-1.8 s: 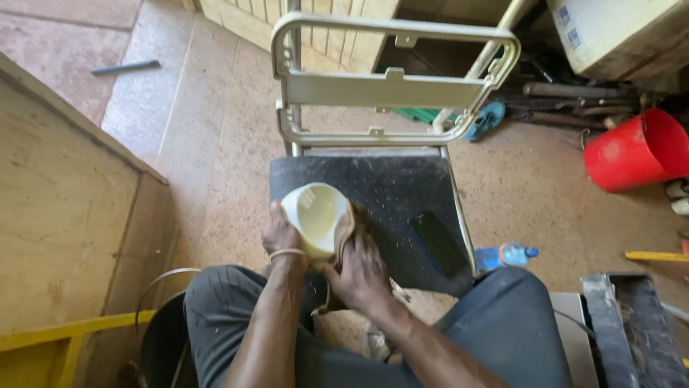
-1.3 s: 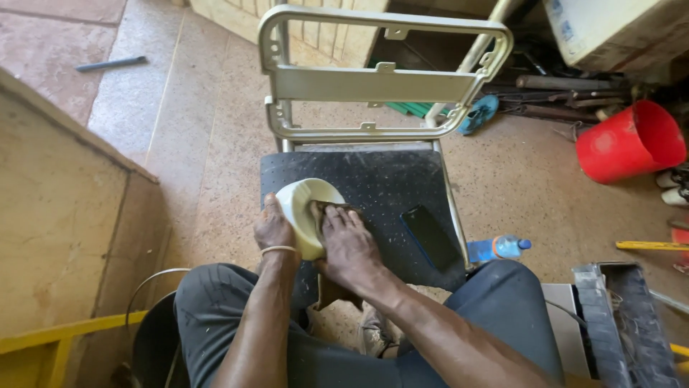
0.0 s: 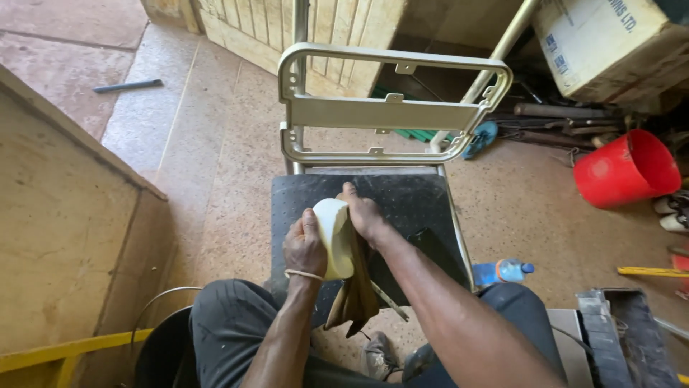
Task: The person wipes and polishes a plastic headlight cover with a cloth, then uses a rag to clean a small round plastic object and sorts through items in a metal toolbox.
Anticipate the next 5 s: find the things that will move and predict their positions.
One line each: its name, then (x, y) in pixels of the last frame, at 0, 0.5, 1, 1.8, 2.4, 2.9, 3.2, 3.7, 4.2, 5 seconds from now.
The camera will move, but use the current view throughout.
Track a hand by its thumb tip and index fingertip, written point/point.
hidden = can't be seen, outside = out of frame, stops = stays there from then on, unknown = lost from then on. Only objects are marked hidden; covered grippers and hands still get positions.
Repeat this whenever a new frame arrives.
round white plastic cover: (334, 237) (341, 255) (349, 297) (340, 327) (389, 358) (344, 340) (334, 336) (347, 339) (361, 343) (361, 352)
brown cloth rag: (354, 283) (373, 291) (387, 312) (370, 339) (434, 377) (438, 338) (423, 335) (399, 331) (367, 319) (413, 347)
left hand: (313, 212)/(323, 227) (328, 257)/(326, 238) (362, 298)/(334, 269) (358, 338)/(320, 327) (386, 381)/(347, 324) (361, 349)/(330, 335) (346, 349)/(323, 334) (351, 345)/(324, 318) (355, 367)/(333, 341) (359, 364)/(333, 329)
right hand: (339, 180)/(333, 207) (360, 241)/(368, 202) (361, 288)/(364, 241) (359, 297)/(354, 261) (436, 319)/(398, 304) (365, 373)/(375, 308) (350, 357)/(367, 293) outside/(340, 303) (389, 272)/(345, 292) (408, 328)/(379, 312)

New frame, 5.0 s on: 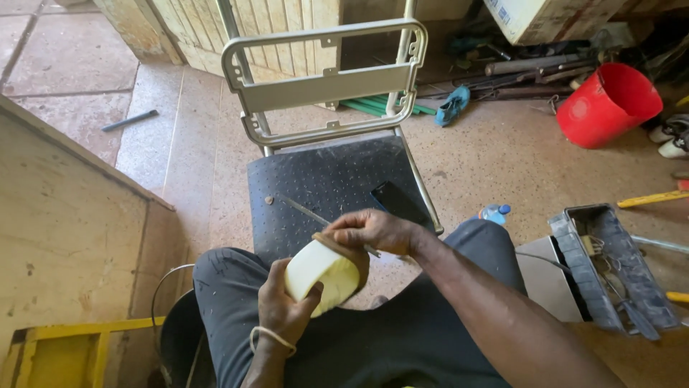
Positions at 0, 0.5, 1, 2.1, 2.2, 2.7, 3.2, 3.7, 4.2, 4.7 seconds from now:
round white plastic cover: (322, 278) (336, 294) (351, 307) (343, 299) (341, 297) (285, 256) (303, 261) (318, 267) (306, 256) (323, 273)
brown cloth rag: (350, 257) (365, 277) (374, 289) (357, 273) (358, 269) (312, 242) (323, 232) (330, 220) (342, 258) (340, 231)
left hand: (319, 286)/(297, 264) (329, 299)/(316, 277) (341, 313)/(335, 282) (333, 304)/(322, 282) (332, 299)/(322, 279) (271, 260)/(278, 243) (288, 262)/(284, 256) (302, 267)/(295, 258) (287, 255)/(284, 252) (273, 259)/(314, 244)
right hand: (336, 237)/(323, 237) (336, 245)/(348, 257) (345, 259)/(364, 273) (353, 275)/(340, 261) (361, 270)/(341, 252) (315, 255)/(317, 217) (313, 238)/(325, 211) (318, 214)/(340, 228) (330, 253)/(334, 227) (333, 237)/(315, 226)

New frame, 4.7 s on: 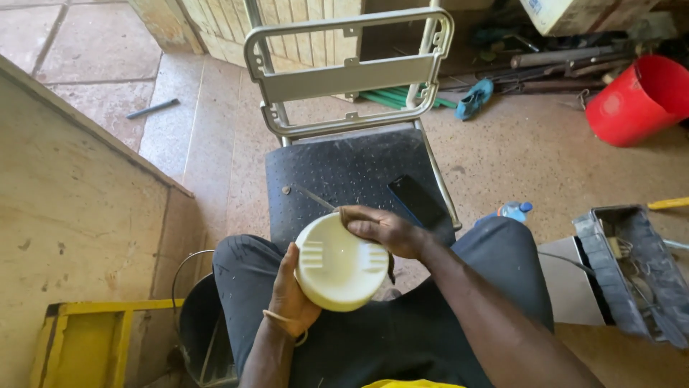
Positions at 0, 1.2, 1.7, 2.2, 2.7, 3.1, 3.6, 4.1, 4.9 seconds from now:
round white plastic cover: (340, 262) (311, 259) (307, 260) (306, 255) (305, 255) (301, 253) (301, 253) (302, 249) (297, 255)
brown cloth rag: (358, 221) (338, 286) (319, 244) (311, 253) (310, 257) (325, 227) (317, 237) (346, 231) (330, 252)
left hand: (291, 245)/(332, 233) (276, 260)/(309, 232) (279, 258)/(310, 231) (274, 247)/(310, 233) (277, 252)/(306, 231) (273, 258)/(294, 230) (278, 250)/(304, 228) (268, 255)/(288, 224) (262, 253)/(291, 227)
right hand: (352, 227)/(333, 215) (335, 289)/(329, 288) (313, 240)/(313, 234) (305, 256)/(298, 251) (304, 248)/(300, 250) (304, 233)/(325, 203) (311, 252)/(304, 241) (338, 224)/(341, 228) (311, 302)/(306, 264)

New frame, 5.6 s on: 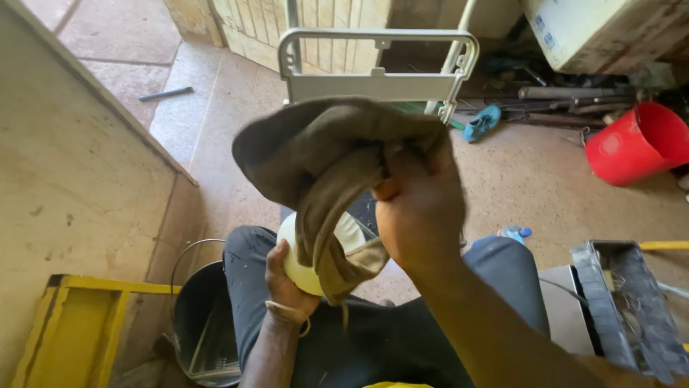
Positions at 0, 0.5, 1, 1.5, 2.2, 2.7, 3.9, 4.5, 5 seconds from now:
round white plastic cover: (314, 253) (295, 263) (315, 261) (305, 250) (283, 245) (338, 266) (330, 303) (295, 249) (288, 255)
brown cloth rag: (328, 167) (284, 236) (320, 244) (404, 296) (382, 262) (393, 266) (361, 291) (380, 305) (346, 276)
left hand: (285, 243)/(309, 224) (264, 251)/(286, 231) (287, 249)/(316, 230) (268, 255)/(287, 224) (249, 250)/(255, 222) (288, 259)/(328, 236) (308, 275)/(336, 273) (238, 251)/(264, 221) (222, 269)/(252, 235)
right hand: (389, 147)/(405, 144) (286, 270)/(289, 246) (327, 234)/(329, 209) (379, 275)/(381, 279) (378, 260)/(377, 246) (392, 249)/(376, 239) (363, 277)/(352, 257) (382, 316)/(367, 308) (353, 250)/(348, 241)

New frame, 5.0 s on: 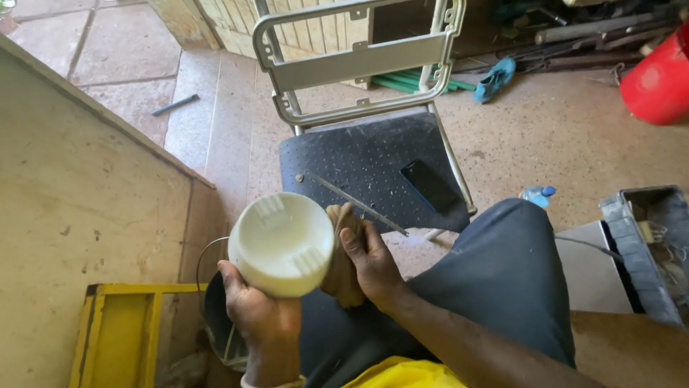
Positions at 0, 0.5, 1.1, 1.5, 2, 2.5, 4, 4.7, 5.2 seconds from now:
round white plastic cover: (282, 245) (315, 304) (274, 238) (293, 255) (299, 263) (288, 288) (290, 290) (291, 290) (285, 287)
brown cloth rag: (342, 259) (323, 243) (365, 273) (331, 246) (384, 243) (317, 278) (317, 265) (323, 285) (307, 259)
left hand: (218, 264)/(246, 229) (294, 274)/(318, 280) (208, 256)/(239, 215) (243, 263)/(273, 245) (235, 264)/(266, 241) (233, 287)/(263, 269) (237, 280)/(259, 274) (237, 281)/(261, 277) (232, 283)/(258, 272)
right hand: (345, 232)/(343, 224) (299, 260)/(295, 250) (363, 256)/(352, 233) (307, 257)/(306, 232) (408, 209)/(393, 235) (308, 295)/(317, 265) (308, 260)/(302, 245) (309, 288)/(312, 258) (303, 255)/(310, 251)

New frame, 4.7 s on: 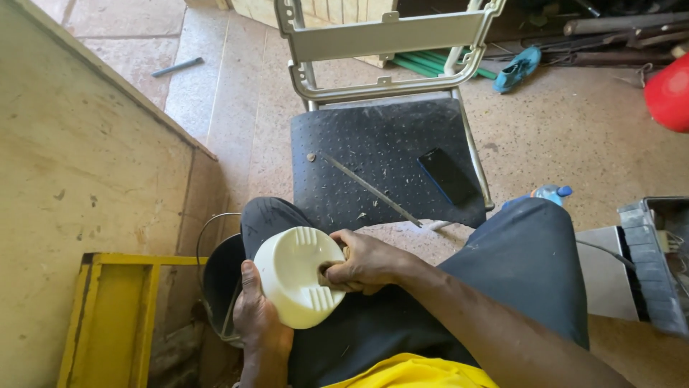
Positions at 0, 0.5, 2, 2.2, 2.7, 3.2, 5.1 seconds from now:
round white plastic cover: (300, 277) (295, 274) (295, 284) (294, 275) (294, 266) (302, 301) (359, 238)
brown cloth rag: (336, 276) (318, 246) (322, 253) (352, 283) (347, 285) (338, 295) (401, 311)
left hand: (245, 264)/(269, 261) (241, 266)/(267, 255) (224, 275)/(276, 245) (202, 290)/(272, 241) (207, 279)/(273, 226) (256, 278)/(293, 255) (372, 293)/(342, 254)
right hand: (323, 278)/(325, 245) (315, 241)/(321, 238) (267, 278)/(263, 269) (332, 368)/(331, 366) (250, 289)/(240, 252) (263, 237)/(277, 252) (409, 241)/(368, 241)

